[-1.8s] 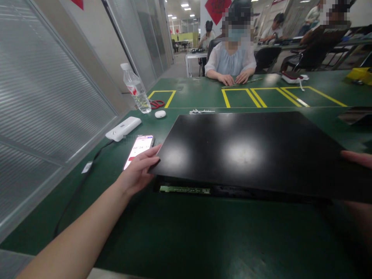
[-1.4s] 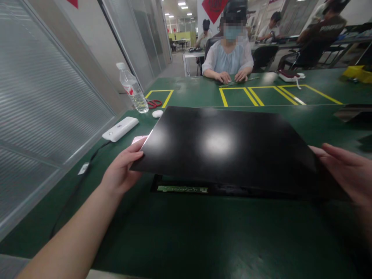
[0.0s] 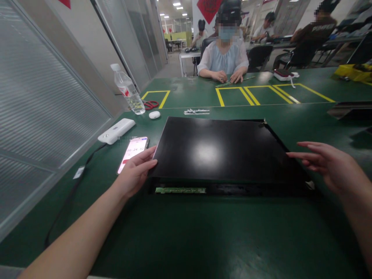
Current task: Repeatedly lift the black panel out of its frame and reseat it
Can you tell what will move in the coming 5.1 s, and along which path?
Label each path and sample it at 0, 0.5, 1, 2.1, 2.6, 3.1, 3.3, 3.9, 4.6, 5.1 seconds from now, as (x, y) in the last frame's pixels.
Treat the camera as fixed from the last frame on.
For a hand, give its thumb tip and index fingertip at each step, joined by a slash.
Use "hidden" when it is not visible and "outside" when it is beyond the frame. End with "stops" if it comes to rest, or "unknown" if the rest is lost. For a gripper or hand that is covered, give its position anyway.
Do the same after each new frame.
right hand: (303, 148)/(298, 145) (299, 150)/(296, 148) (287, 155)/(290, 153) (288, 157)/(287, 157) (287, 157)/(287, 159) (289, 156)/(288, 159) stops

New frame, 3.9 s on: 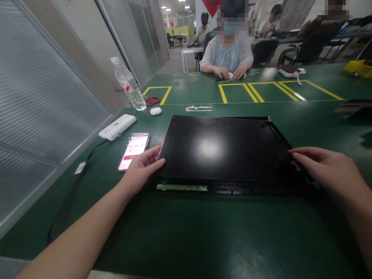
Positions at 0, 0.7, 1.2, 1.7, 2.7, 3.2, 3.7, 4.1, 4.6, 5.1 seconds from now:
left hand: (167, 159)/(166, 146) (167, 160)/(165, 148) (167, 161)/(166, 147) (166, 162)/(165, 148) (168, 165)/(168, 153) (168, 165)/(168, 153) (168, 166)/(167, 154) (169, 166)/(167, 154) (169, 167)/(169, 153) (170, 181)/(174, 167)
right hand: (293, 155)/(291, 156) (295, 156)/(292, 156) (296, 155)/(293, 156) (295, 156)/(293, 155) (301, 155)/(297, 153) (300, 155)/(298, 153) (301, 155)/(299, 153) (301, 155)/(300, 153) (296, 156)/(295, 155) (285, 158)/(281, 149)

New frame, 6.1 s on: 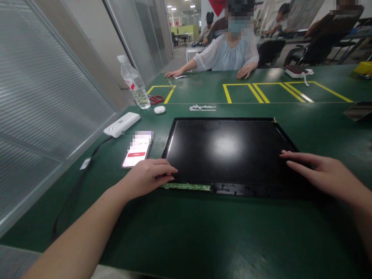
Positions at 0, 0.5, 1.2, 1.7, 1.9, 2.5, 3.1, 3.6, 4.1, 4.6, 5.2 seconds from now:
left hand: (172, 176)/(178, 174) (172, 176)/(178, 171) (176, 197)/(185, 161) (177, 196)/(185, 164) (177, 196)/(185, 164) (177, 195)/(185, 165) (178, 195)/(185, 165) (176, 197)/(184, 162) (172, 177)/(174, 158) (173, 178)/(174, 160) (173, 177)/(173, 149)

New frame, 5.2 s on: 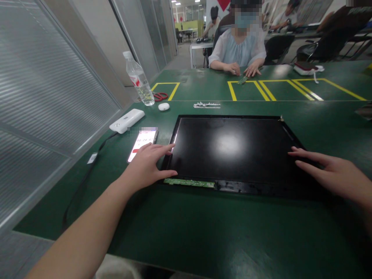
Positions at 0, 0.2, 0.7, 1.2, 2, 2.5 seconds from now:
black frame with green circuit strip: (241, 188) (241, 188) (245, 187) (249, 187) (248, 186) (242, 187)
left hand: (177, 173)/(177, 145) (177, 174)/(178, 146) (177, 174)/(179, 149) (172, 157)/(175, 148) (172, 156)/(178, 147) (164, 151)/(166, 144)

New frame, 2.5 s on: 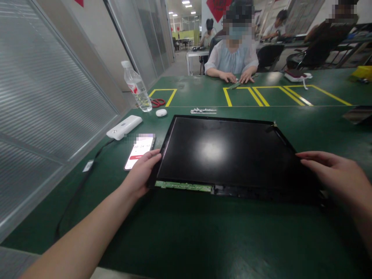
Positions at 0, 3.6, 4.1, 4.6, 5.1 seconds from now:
black flat panel: (228, 150) hidden hidden (341, 136) (342, 136)
left hand: (161, 157)/(164, 151) (174, 167)/(173, 148) (178, 191)/(186, 164) stops

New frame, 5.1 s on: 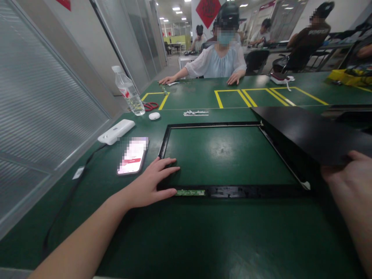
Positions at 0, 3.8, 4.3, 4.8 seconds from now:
black flat panel: (320, 133) (228, 157) (228, 157) (221, 153)
left hand: (173, 191)/(180, 168) (155, 161)/(159, 154) (157, 162)/(166, 144) (154, 163)/(159, 139)

